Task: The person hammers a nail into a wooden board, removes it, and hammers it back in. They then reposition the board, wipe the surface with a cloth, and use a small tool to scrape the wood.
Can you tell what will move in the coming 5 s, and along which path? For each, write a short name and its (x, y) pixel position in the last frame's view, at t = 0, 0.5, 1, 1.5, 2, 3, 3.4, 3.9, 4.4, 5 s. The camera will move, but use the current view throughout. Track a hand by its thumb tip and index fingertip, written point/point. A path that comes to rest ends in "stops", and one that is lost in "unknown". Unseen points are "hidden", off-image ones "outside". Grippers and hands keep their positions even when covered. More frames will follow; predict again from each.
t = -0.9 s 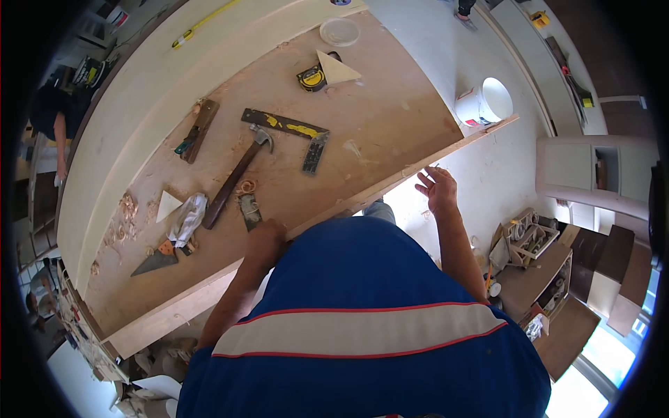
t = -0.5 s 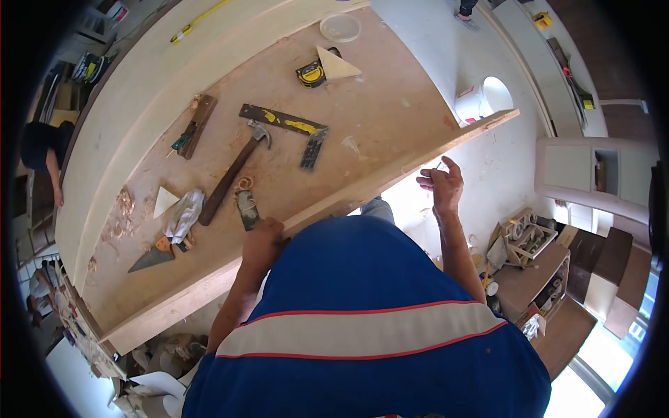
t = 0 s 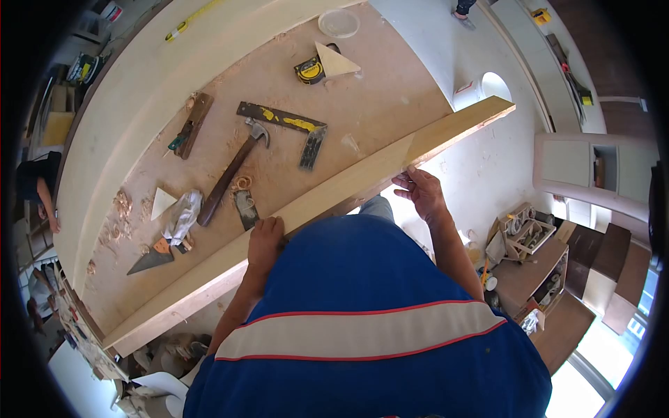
long wooden board: (324, 199) (321, 202) (316, 206) (319, 204) (316, 205) (290, 222) (245, 248) stops
claw hammer with wooden handle: (231, 170) (231, 170) (231, 170) (231, 170) (231, 170) (231, 170) (231, 170) (231, 170) (231, 170) (218, 170)
crumpled white cloth: (183, 216) (183, 216) (183, 216) (183, 216) (183, 216) (183, 216) (183, 216) (183, 216) (126, 220) (139, 224)
left hand: (281, 239)/(280, 220) (284, 236)/(282, 222) (284, 233)/(282, 210) (283, 233)/(282, 211) (283, 232)/(282, 210) (280, 243)/(267, 216) (244, 182)/(229, 172) (209, 159)/(203, 169) (126, 222)/(130, 225) (218, 192)/(209, 189)
right hand: (412, 166)/(402, 171) (405, 169)/(398, 171) (422, 151)/(415, 156) (459, 128)/(456, 130) (457, 129)/(454, 130) (430, 150)/(434, 160) (424, 156)/(419, 137) (349, 142)/(350, 139) (351, 124)/(351, 119) (355, 129)/(355, 120)

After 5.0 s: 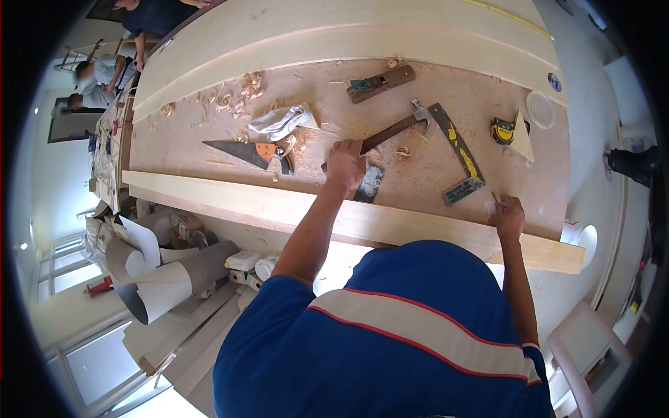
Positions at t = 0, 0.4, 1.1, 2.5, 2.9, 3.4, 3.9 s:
claw hammer with wooden handle: (378, 138) (367, 102) stops
crumpled white cloth: (282, 121) (282, 121) (282, 121) (282, 121) (282, 121) (262, 121) (233, 111)
flat metal scraper blade: (369, 184) (369, 184) (369, 184) (364, 157) (393, 157) stops
left hand: (367, 156)/(360, 147) (341, 131)/(319, 114) (363, 140)/(363, 141) (355, 142)/(356, 145) (358, 151)/(349, 146) (294, 122)/(283, 115) (257, 107)/(250, 107)
right hand: (499, 203)/(503, 196) (505, 212)/(508, 206) (506, 217)/(507, 210) (457, 251)/(461, 222) (462, 248)/(463, 220) (456, 241)/(463, 218) (458, 238)/(462, 219)

